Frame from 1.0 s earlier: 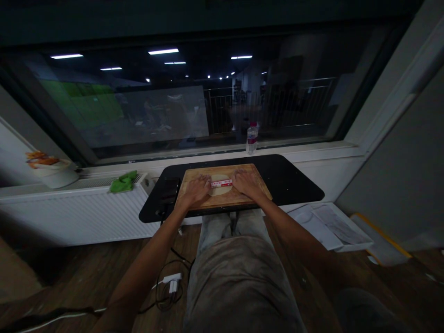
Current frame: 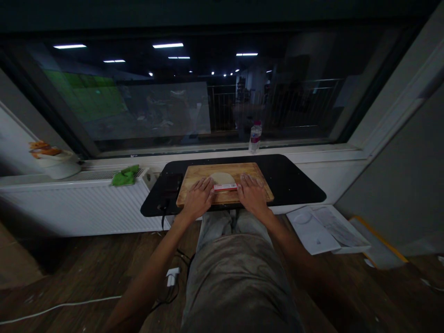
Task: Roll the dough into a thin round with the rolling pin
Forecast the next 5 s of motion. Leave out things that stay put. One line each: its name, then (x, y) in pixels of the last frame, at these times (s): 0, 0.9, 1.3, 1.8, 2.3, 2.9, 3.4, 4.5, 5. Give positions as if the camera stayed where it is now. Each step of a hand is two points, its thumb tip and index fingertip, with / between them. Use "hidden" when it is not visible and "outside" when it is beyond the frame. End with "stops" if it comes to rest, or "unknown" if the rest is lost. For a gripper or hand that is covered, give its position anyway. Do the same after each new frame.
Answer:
wooden rolling pin with red and white label: (225, 187) (222, 178) (221, 180) (222, 181) (222, 183) (223, 183) (221, 178) stops
left hand: (212, 190)/(214, 181) (212, 173)/(211, 170) (210, 176)/(211, 173) (210, 179)/(210, 177) (212, 184)/(211, 178) (212, 184)/(213, 177) (204, 174)/(207, 166) (207, 175)/(210, 169) unknown
right hand: (239, 185)/(240, 175) (235, 173)/(231, 167) (234, 174)/(230, 170) (232, 171)/(232, 165) (232, 171)/(232, 164) (232, 173)/(231, 169) (236, 166)/(236, 169) (229, 172)/(229, 159) (230, 172)/(230, 161)

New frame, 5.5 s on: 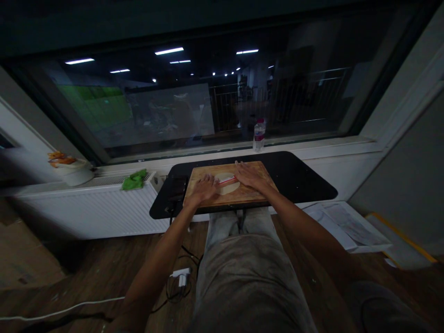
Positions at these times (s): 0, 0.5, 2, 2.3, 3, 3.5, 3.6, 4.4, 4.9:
wooden rolling pin with red and white label: (227, 182) (229, 183) (227, 180) (228, 182) (227, 190) stops
right hand: (234, 172)/(234, 161) (235, 172)/(236, 165) (243, 172)/(245, 165) (244, 177)/(247, 171) (243, 193)/(243, 182) (242, 200)/(236, 190) (243, 198)/(236, 190) (240, 200)/(233, 194) (242, 199)/(234, 193)

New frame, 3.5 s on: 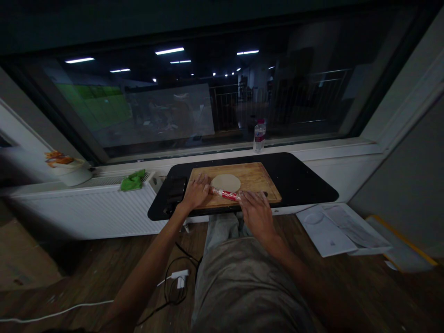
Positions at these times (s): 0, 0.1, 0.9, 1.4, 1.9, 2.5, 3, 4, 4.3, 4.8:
wooden rolling pin with red and white label: (226, 194) (227, 193) (226, 194) (225, 193) (227, 181) (227, 179) (229, 183) (232, 189) (233, 188) (234, 159)
left hand: (207, 186)/(210, 180) (208, 185)/(210, 178) (210, 184)/(213, 181) (208, 185)/(210, 178) (210, 180)/(213, 175) (212, 183)/(214, 177) (216, 185)/(217, 179) (216, 200)/(224, 183) (213, 201)/(223, 185) (232, 186)/(219, 174)
right hand: (242, 202)/(236, 192) (243, 200)/(236, 191) (240, 202)/(233, 196) (242, 201)/(234, 195) (240, 175)/(235, 174) (235, 170)/(232, 165) (238, 172)/(240, 173) (247, 177)/(240, 172) (246, 182)/(240, 175) (245, 167)/(242, 165)

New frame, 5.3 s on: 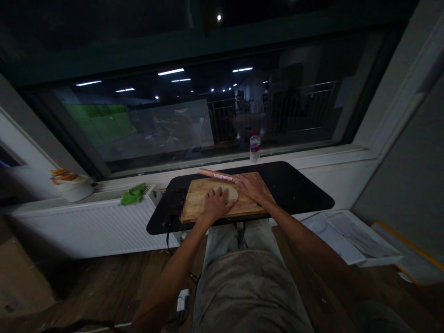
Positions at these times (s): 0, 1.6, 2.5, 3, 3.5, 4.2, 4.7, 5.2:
wooden rolling pin with red and white label: (223, 177) (219, 187) (219, 190) (219, 194) (221, 197) (220, 194) (220, 188) (223, 189)
left hand: (234, 200)/(227, 190) (208, 180)/(208, 179) (204, 186)/(208, 187) (205, 191)/(207, 190) (205, 195)/(207, 189) (206, 190)/(207, 188) (209, 183)/(207, 179) (209, 191)/(207, 184)
right hand: (236, 181)/(233, 176) (231, 178)/(231, 171) (232, 183)/(234, 184) (232, 187)/(234, 185) (235, 193)/(233, 184) (234, 187)/(233, 184) (227, 176)/(228, 173) (229, 176)/(228, 172)

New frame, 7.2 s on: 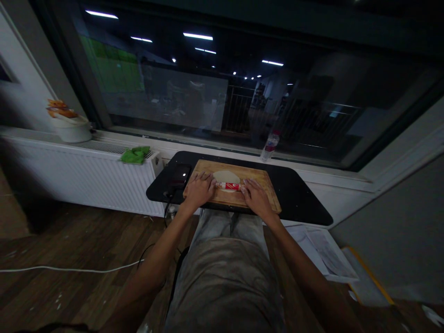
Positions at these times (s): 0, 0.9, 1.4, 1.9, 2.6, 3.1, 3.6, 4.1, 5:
left hand: (213, 181)/(214, 179) (213, 181)/(215, 180) (215, 177)/(215, 175) (215, 173)/(216, 172) (214, 173)/(216, 172) (213, 174)/(216, 175) (213, 175)/(216, 176) (212, 174)/(216, 173) (212, 171)/(218, 171)
right hand: (242, 187)/(240, 180) (241, 192)/(239, 186) (242, 186)/(239, 181) (242, 181)/(240, 179) (242, 193)/(237, 185) (241, 200)/(236, 188) (240, 201)/(234, 190) (241, 200)/(235, 189) (238, 203)/(231, 191)

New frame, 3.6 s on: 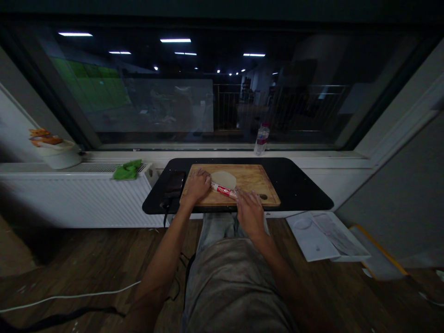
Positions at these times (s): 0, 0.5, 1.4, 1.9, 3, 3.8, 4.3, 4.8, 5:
wooden rolling pin with red and white label: (223, 191) (223, 189) (222, 189) (223, 187) (225, 180) (231, 182) stops
left hand: (209, 177)/(212, 177) (208, 177)/(212, 175) (207, 173)/(214, 172) (207, 173)/(211, 170) (214, 185)/(215, 178) (216, 198)/(227, 184) (219, 207)/(233, 187) (216, 207)/(231, 189) (212, 200)/(228, 186)
right hand: (239, 200)/(232, 189) (240, 198)/(232, 188) (238, 202)/(229, 191) (240, 195)/(234, 185) (235, 167)/(231, 164) (239, 167)/(234, 164) (242, 168)/(234, 163) (244, 171)/(234, 167) (245, 172)/(235, 168)

